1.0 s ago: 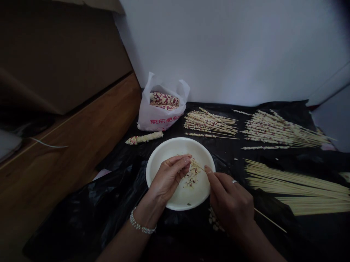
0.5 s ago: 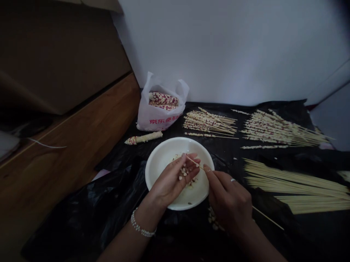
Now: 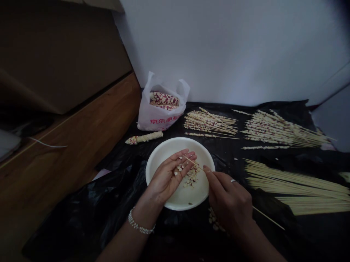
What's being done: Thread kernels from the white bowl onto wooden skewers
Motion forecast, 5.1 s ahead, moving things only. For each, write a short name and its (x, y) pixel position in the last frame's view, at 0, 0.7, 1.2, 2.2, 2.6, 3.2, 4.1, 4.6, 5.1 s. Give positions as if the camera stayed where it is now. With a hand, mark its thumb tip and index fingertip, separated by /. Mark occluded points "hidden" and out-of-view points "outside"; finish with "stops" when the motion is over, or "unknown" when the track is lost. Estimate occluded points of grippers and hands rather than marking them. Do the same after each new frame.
left hand: (184, 160)/(187, 150) (187, 158)/(188, 152) (185, 156)/(185, 153) (186, 158)/(187, 153) (189, 159)/(191, 156) (197, 165)/(198, 165) (186, 163)/(185, 151) (183, 157)/(183, 151) (184, 157)/(185, 153)

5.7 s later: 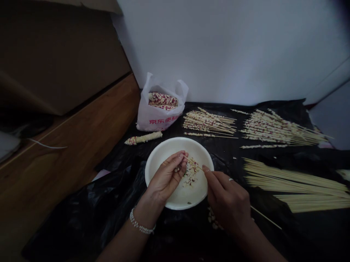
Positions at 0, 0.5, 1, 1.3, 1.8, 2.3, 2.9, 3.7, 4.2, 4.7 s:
handful of corn kernels: (177, 169) (179, 169) (179, 170) (180, 169) (180, 166) (179, 162) (178, 165) (178, 166) (179, 167) (181, 168)
left hand: (183, 156)/(183, 153) (185, 158)/(184, 154) (187, 158)/(188, 155) (192, 162)/(193, 161) (184, 174)/(187, 150) (185, 161)/(185, 151) (182, 157)/(181, 151) (182, 157)/(179, 150) (183, 159)/(180, 152) (186, 158)/(188, 154)

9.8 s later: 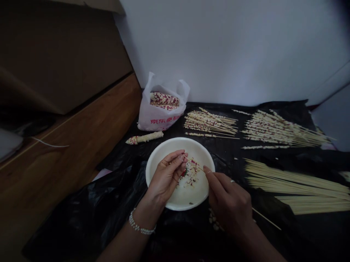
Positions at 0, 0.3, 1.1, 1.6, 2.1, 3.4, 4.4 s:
left hand: (184, 157)/(184, 152) (185, 158)/(186, 153) (184, 158)/(183, 153) (184, 157)/(185, 153) (185, 157)/(186, 154) (189, 161)/(189, 160) (182, 155)/(187, 151)

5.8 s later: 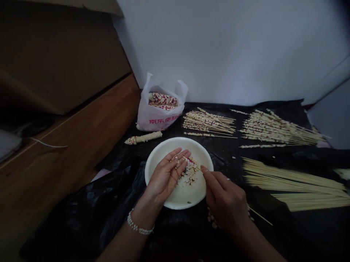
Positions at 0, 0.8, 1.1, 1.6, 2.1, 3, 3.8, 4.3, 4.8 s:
left hand: (181, 160)/(181, 149) (183, 158)/(184, 152) (182, 157)/(182, 153) (184, 159)/(184, 152) (184, 160)/(185, 156) (183, 165)/(182, 148) (180, 157)/(181, 154) (183, 159)/(183, 150) (184, 158)/(185, 152)

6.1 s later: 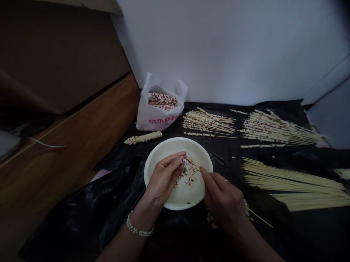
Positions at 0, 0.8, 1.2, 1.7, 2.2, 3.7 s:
wooden skewer with kernels: (194, 167) (193, 168) (193, 166) (197, 175) (197, 175) (183, 185)
handful of corn kernels: (180, 167) (181, 170) (183, 170) (165, 161) (165, 159) (155, 154)
left hand: (183, 158)/(184, 154) (183, 158)/(189, 155) (184, 158)/(189, 154) (159, 148)/(162, 144) (160, 147)/(163, 145) (146, 144)/(152, 141)
right hand: (208, 180)/(199, 169) (206, 182)/(198, 170) (203, 180)/(197, 168) (210, 180)/(215, 166) (209, 186)/(210, 199) (197, 199)/(192, 203)

